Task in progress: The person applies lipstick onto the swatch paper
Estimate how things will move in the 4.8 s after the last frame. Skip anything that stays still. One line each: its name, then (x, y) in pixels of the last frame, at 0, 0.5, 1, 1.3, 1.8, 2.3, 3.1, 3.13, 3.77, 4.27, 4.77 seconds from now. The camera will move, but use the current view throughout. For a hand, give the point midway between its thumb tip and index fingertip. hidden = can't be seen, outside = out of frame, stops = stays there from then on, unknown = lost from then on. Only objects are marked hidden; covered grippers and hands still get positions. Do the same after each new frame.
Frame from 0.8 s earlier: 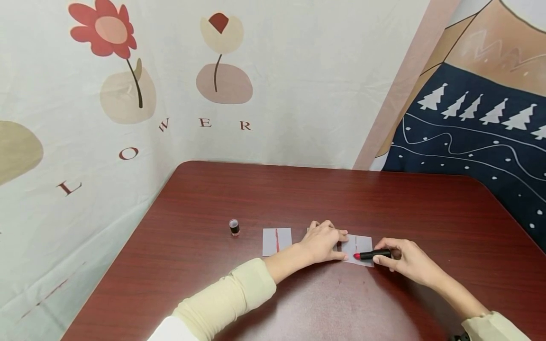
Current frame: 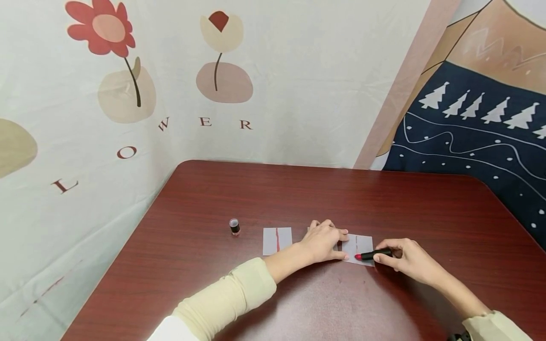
black lipstick tube with red tip: (375, 254) (374, 256) (375, 256) (375, 257) (375, 259) (374, 260) (389, 239) (389, 238) (387, 259) (335, 332) (322, 315)
white swatch paper with thin red line: (357, 249) (357, 249) (357, 249) (357, 249) (357, 249) (357, 249) (375, 245) stops
right hand: (368, 258) (367, 258) (368, 259) (368, 260) (368, 261) (370, 261) (386, 245) (386, 246) (384, 273) outside unknown

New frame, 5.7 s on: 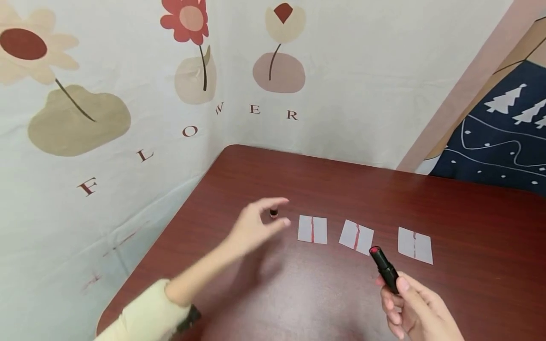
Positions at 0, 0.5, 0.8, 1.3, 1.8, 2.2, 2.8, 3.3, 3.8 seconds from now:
black lipstick tube with red tip: (386, 270) (385, 266) (392, 265) (379, 271) (373, 286) (373, 282) (361, 230) (352, 196) (356, 202)
clear and black lipstick cap: (274, 212) (273, 209) (286, 207) (322, 252) (349, 278) (351, 272) (343, 218) (353, 186) (357, 194)
left hand: (283, 214) (271, 211) (282, 213) (323, 261) (351, 283) (355, 280) (346, 225) (348, 191) (355, 194)
right hand: (378, 285) (384, 280) (391, 281) (381, 279) (370, 291) (365, 288) (387, 275) (411, 297) (418, 297)

